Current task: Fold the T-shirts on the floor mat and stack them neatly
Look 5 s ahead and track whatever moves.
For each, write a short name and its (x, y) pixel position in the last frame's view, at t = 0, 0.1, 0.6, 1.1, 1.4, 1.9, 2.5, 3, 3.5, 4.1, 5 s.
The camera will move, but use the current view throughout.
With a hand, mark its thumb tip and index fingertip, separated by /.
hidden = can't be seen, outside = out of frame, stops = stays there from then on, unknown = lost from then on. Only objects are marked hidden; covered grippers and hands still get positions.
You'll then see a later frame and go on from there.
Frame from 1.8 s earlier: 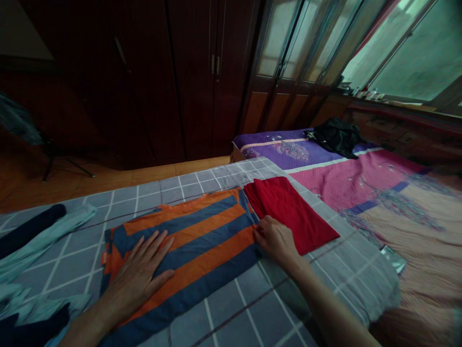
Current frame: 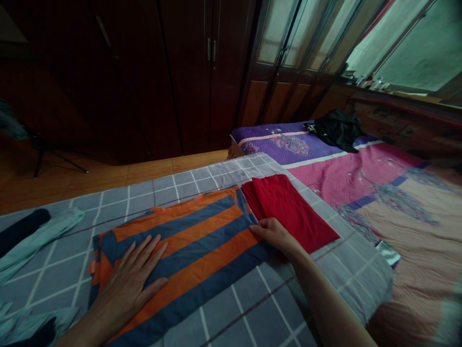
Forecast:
right hand: (251, 227)/(259, 237) (252, 229)/(258, 234) (263, 229)/(259, 227) (249, 265)/(251, 270) (208, 301)/(204, 259) (192, 271)/(186, 244) (186, 227)/(190, 205) (180, 235)/(181, 212) (203, 224)/(211, 199) (186, 290)/(182, 246) (252, 233)/(249, 218)

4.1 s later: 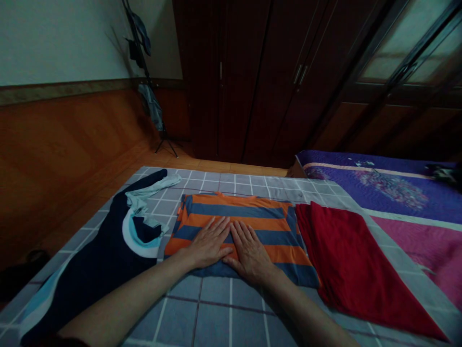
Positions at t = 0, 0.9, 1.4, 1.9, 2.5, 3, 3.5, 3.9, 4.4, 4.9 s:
orange and blue striped T-shirt: (240, 231) (240, 231) (231, 236) (214, 230) (197, 226) (196, 234) (193, 232) (196, 227) (199, 232) (205, 233)
left hand: (232, 250)/(233, 226) (189, 243)/(192, 222) (173, 228)/(177, 218) (166, 221)/(171, 217) (168, 223)/(174, 217) (173, 233)/(176, 218) (173, 238)/(175, 220) (168, 233)/(175, 215) (173, 248)/(181, 244) (173, 253)/(181, 251)
right hand: (225, 260)/(231, 228) (296, 252)/(296, 240) (293, 247)/(301, 254) (277, 228)/(271, 227) (176, 243)/(170, 231) (196, 218)/(196, 220) (193, 224)/(191, 207) (214, 265)/(204, 249) (238, 265)/(230, 255) (236, 270)/(229, 265)

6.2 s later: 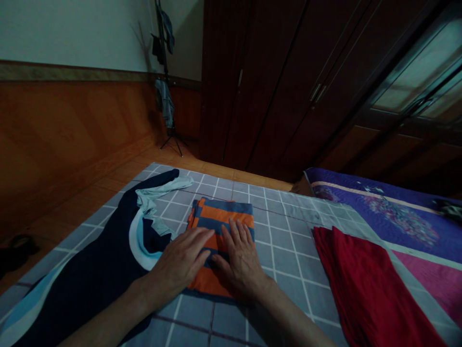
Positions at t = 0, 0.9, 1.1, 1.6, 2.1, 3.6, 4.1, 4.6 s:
orange and blue striped T-shirt: (219, 241) (219, 241) (219, 241) (219, 241) (219, 241) (221, 253) outside outside
left hand: (207, 249)/(216, 232) (223, 218)/(219, 203) (220, 216)/(211, 201) (215, 247)/(211, 223) (202, 273)/(200, 243) (198, 262)/(188, 265) (349, 304)/(305, 251) outside
right hand: (216, 255)/(222, 228) (227, 224)/(233, 208) (235, 220)/(246, 205) (221, 269)/(226, 238) (218, 328)/(223, 275) (252, 272)/(259, 281) outside outside

